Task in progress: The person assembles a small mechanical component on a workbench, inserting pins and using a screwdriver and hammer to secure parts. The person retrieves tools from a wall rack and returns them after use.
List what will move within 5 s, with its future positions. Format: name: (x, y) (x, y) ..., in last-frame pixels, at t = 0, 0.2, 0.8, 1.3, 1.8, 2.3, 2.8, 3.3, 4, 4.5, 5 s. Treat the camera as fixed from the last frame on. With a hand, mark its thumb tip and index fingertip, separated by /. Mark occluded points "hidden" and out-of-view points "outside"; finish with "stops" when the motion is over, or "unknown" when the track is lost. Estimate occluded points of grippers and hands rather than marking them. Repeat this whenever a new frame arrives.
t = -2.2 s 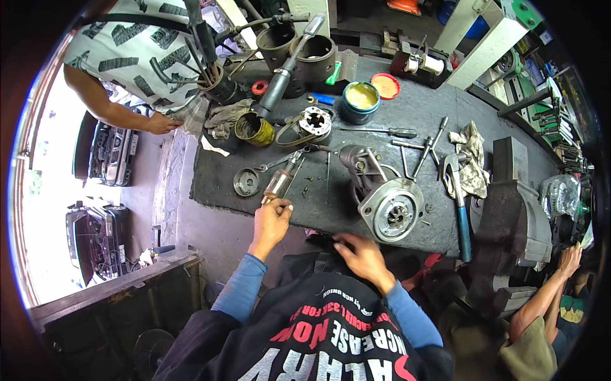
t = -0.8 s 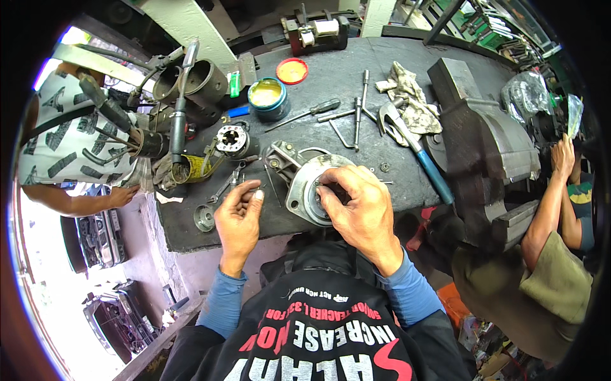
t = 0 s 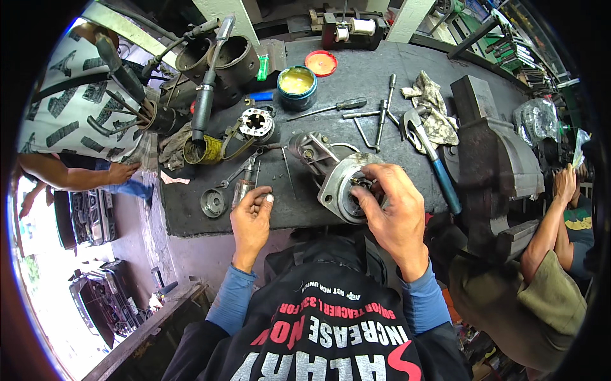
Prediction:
left hand: (271, 198)/(270, 190) (268, 199)/(266, 189) (265, 204)/(264, 195) (267, 201)/(265, 192) (348, 158)/(358, 150) stops

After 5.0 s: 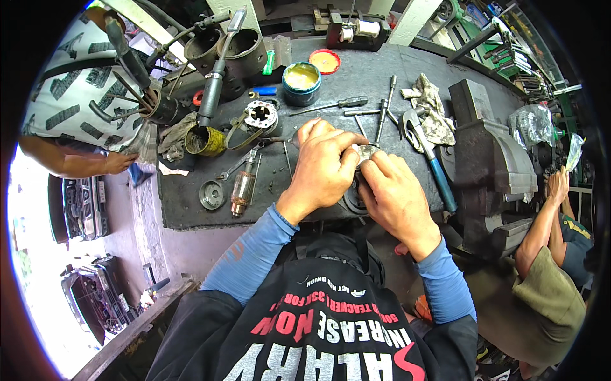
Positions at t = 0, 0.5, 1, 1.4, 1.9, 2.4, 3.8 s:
small metal screw: (275, 171) (275, 171) (275, 171) (275, 171) (321, 191) (390, 221) (381, 181)
small metal screw: (272, 187) (272, 187) (272, 187) hidden hidden hidden (299, 197)
left hand: (355, 152)/(362, 145) (356, 148)/(362, 143) (250, 177)/(248, 168) (253, 193)/(237, 171) (269, 194)/(265, 182) (270, 195)/(268, 191) (296, 201)/(294, 191)
right hand: (364, 185)/(365, 173) (362, 182)/(362, 170) (363, 178)/(364, 167) (294, 236)/(291, 227) (274, 187)/(275, 182) (386, 227)/(385, 218) (377, 189)/(384, 182)

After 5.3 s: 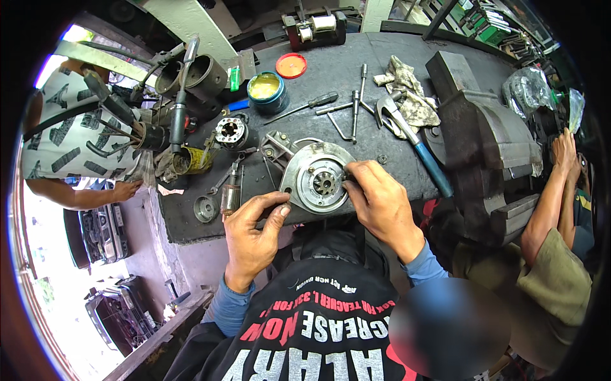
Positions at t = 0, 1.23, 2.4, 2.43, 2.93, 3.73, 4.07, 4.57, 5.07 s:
small metal screw: (285, 203) (326, 240) (321, 208) (321, 207) (322, 204) hidden hidden hidden hidden
left hand: (284, 208)/(284, 196) (318, 247)/(319, 199) (304, 219)/(312, 162) (304, 218)/(313, 162) (311, 218)/(312, 160) (307, 216)/(292, 159) (311, 222)/(276, 143) (375, 296)/(389, 282) (387, 296)/(388, 295)
right hand: (349, 185)/(349, 173) (340, 241)/(331, 224) (325, 214)/(330, 208) (326, 214)/(330, 207) (325, 211)/(328, 200) (305, 208)/(320, 202) (361, 218)/(375, 210) (354, 306)/(356, 306) (363, 370)/(363, 368)

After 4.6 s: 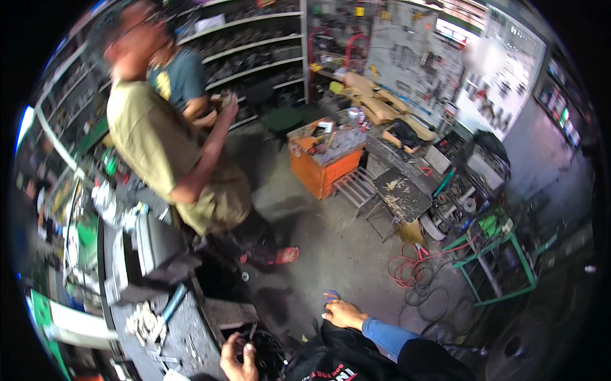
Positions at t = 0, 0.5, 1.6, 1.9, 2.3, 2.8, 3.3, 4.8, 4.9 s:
red-handled screwdriver: hidden (463, 48) (463, 48) (463, 48) (463, 48) (463, 48) (463, 49) (369, 157) (370, 157)
left hand: (249, 344)/(238, 334) (308, 283)/(309, 281) (354, 177)/(354, 180) (340, 201)/(341, 201) (402, 129)/(399, 130) (456, 51)/(453, 49) (466, 50)/(464, 53) (373, 157)/(367, 161) (372, 156)/(366, 162)
right hand: (321, 317)/(326, 310) (400, 254)/(402, 253) (440, 177)/(441, 180) (457, 170)/(460, 169) (469, 164)/(481, 161) (468, 170)/(479, 168) (468, 172)/(479, 169) (456, 157)/(458, 157) (428, 150)/(428, 152)

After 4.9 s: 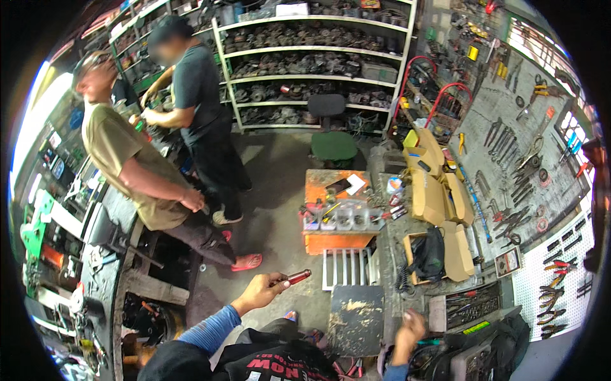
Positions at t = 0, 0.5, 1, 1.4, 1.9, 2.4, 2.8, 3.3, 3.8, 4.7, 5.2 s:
red-handled screwdriver: (285, 282) (163, 333) (101, 323) (61, 275) (59, 280) (57, 282) (61, 282) stops
left hand: (288, 284)/(287, 281) (164, 334)/(172, 336) (114, 326)/(117, 325) (83, 312)/(74, 309) (85, 298)/(72, 289) (85, 299)/(73, 291) (81, 300)/(73, 293) (77, 300)/(75, 296) (78, 301)/(76, 296) (77, 301)/(77, 297) (81, 306)/(77, 298)
right hand: (407, 314)/(407, 313) (163, 328)/(160, 310) (85, 301)/(88, 313) (60, 256)/(60, 269) (59, 260)/(59, 272) (55, 272)/(57, 264) (63, 274)/(60, 274) (65, 266)/(63, 265) (63, 271)/(61, 272) (61, 275)/(60, 274) (65, 273)/(63, 266)

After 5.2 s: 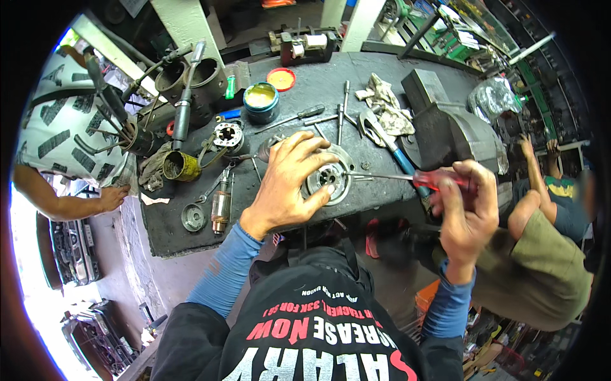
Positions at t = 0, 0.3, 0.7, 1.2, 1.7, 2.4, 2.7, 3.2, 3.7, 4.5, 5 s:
red-handled screwdriver: (412, 178) (423, 177) (413, 211) (405, 216) (401, 215) (392, 209) (390, 207) (395, 213) (391, 210) (393, 203) (409, 188)
left hand: (328, 192)/(333, 159) (328, 207)/(332, 192) (330, 207)/(332, 194) (329, 206)/(331, 196) (341, 212)/(354, 185) (436, 232)/(438, 193) (441, 226)/(450, 194) (443, 232)/(453, 194) (445, 232)/(447, 195) (341, 208)/(337, 154) (349, 189)/(341, 150)
right hand: (442, 179)/(455, 163) (441, 180)/(471, 158) (434, 216)/(467, 206) (423, 232)/(455, 220) (429, 229)/(440, 198) (433, 219)/(452, 190) (447, 209)/(460, 199) (450, 229)/(463, 211) (436, 238)/(453, 207) (422, 208)/(442, 194) (459, 191)/(479, 187)

